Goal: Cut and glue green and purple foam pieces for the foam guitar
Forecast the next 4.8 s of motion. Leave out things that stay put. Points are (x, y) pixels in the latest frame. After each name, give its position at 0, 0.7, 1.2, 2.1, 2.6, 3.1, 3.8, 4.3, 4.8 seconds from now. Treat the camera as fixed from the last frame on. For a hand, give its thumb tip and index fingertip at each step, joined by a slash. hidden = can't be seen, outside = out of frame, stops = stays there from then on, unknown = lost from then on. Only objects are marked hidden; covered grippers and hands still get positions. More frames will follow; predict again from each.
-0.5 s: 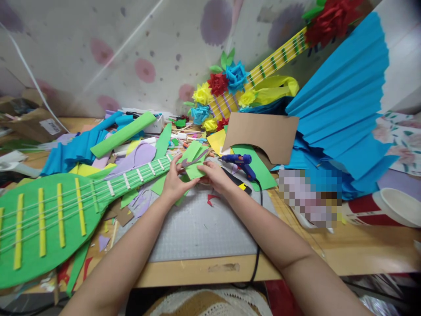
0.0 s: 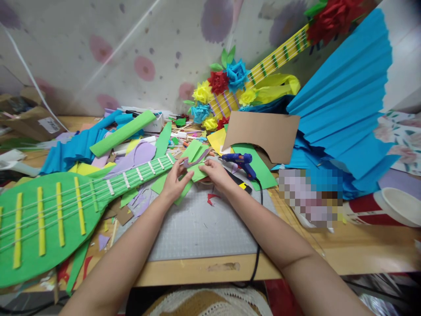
left hand: (195, 173)/(189, 159) (189, 171)/(192, 165) (190, 172)/(192, 165) (201, 181)/(186, 151) (199, 180)/(185, 154) (193, 173)/(189, 157) (191, 173)/(188, 155) (202, 179)/(186, 152) (202, 179)/(182, 150)

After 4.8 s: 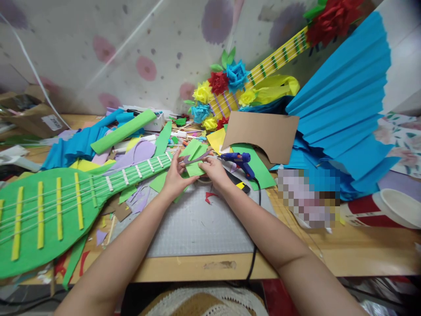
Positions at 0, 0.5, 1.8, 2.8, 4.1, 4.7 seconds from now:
green foam guitar: (69, 205) (69, 205) (69, 205) (69, 205) (85, 206) (85, 206)
curved purple foam piece: (195, 159) (195, 159) (185, 173) (191, 158) (194, 154) (196, 154)
small green foam piece: (195, 168) (195, 167) (195, 178) (192, 166) (196, 163) (196, 163)
left hand: (200, 177)/(181, 149) (178, 159)/(172, 148) (190, 177)/(188, 173) (171, 157)/(168, 151) (188, 183)/(181, 150) (189, 180)/(184, 152)
right hand: (198, 165)/(196, 161) (199, 163)/(200, 161) (192, 174)/(191, 169) (198, 167)/(201, 163) (201, 164)/(200, 160) (201, 165)/(198, 160)

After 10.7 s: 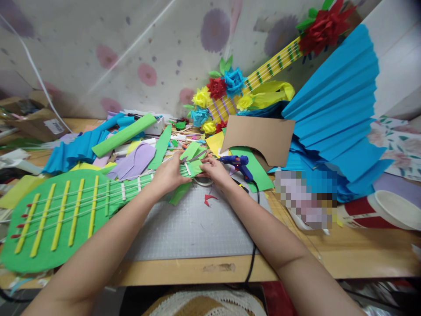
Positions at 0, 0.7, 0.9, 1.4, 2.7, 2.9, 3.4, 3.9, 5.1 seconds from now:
green foam guitar: (85, 210) (85, 210) (85, 210) (67, 206) (62, 214) (76, 214) (82, 212) (69, 211) (74, 204)
curved purple foam piece: (194, 157) (194, 157) (194, 157) (200, 150) (193, 157) (192, 155) (188, 155) (196, 154) (191, 161)
small green foam piece: (195, 167) (194, 167) (194, 167) (200, 156) (194, 163) (193, 161) (189, 161) (197, 160) (193, 165)
left hand: (191, 179)/(185, 152) (191, 178)/(183, 150) (190, 178)/(182, 149) (174, 158)/(163, 132) (173, 174)/(167, 153) (183, 178)/(176, 153) (187, 178)/(179, 149) (179, 172)/(171, 144) (183, 179)/(176, 164)
right hand: (200, 167)/(200, 163) (200, 168)/(201, 162) (201, 168)/(202, 161) (207, 161)/(209, 156) (202, 166)/(202, 160) (202, 165)/(201, 159) (196, 166)/(194, 160) (206, 160)/(206, 156) (201, 166)/(201, 161)

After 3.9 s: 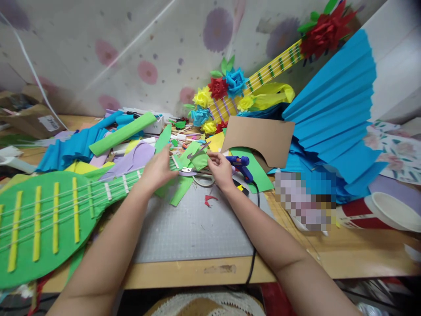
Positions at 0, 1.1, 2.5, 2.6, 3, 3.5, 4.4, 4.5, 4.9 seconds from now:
green foam guitar: (66, 212) (70, 205) stops
curved purple foam piece: (197, 154) (192, 161) (178, 163) (165, 156) (166, 158) (187, 172) (202, 163) (201, 166) (209, 162)
small green foam piece: (200, 161) (196, 165) (194, 167) (200, 164) (197, 165) (201, 155) stops
green foam rectangle: (165, 190) (165, 190) (165, 190) (165, 190) (165, 190) (165, 190) (191, 168) (192, 170) (196, 166)
left hand: (179, 172)/(172, 144) (183, 179)/(176, 164) (186, 166)/(179, 166) (177, 158)/(170, 160) (173, 160)/(170, 162) (182, 171)/(176, 166) (189, 179)/(193, 155) (193, 180)/(198, 156) (167, 167)/(161, 153)
right hand: (206, 160)/(207, 156) (202, 166)/(202, 161) (199, 166)/(203, 162) (203, 164)/(206, 160) (201, 165)/(201, 161) (195, 168)/(197, 166) (195, 167)/(198, 164) (194, 168)/(198, 167) (202, 161)/(205, 161)

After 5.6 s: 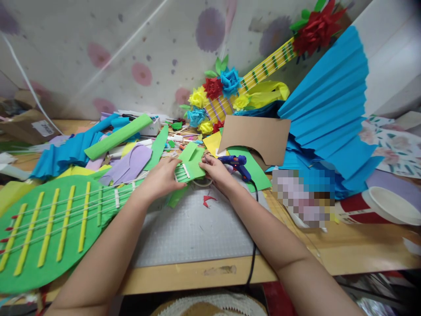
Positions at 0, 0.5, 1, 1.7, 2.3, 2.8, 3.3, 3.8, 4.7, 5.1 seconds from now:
curved purple foam piece: (205, 160) (205, 162) (207, 159) (194, 161) (189, 160) (188, 161) (190, 161) (189, 163) (194, 156) (194, 155)
left hand: (186, 184)/(185, 163) (191, 184)/(185, 170) (191, 184)/(187, 173) (191, 187)/(183, 154) (190, 186)/(182, 153) (190, 186)/(185, 165) stops
right hand: (198, 165)/(201, 165) (198, 167)/(198, 167) (204, 158)/(203, 157) (194, 153)/(196, 154) (192, 159)/(192, 158) (188, 164)/(189, 162) (190, 166)/(190, 159) (189, 167)/(190, 162) (191, 163)/(188, 153) (192, 162)/(188, 153)

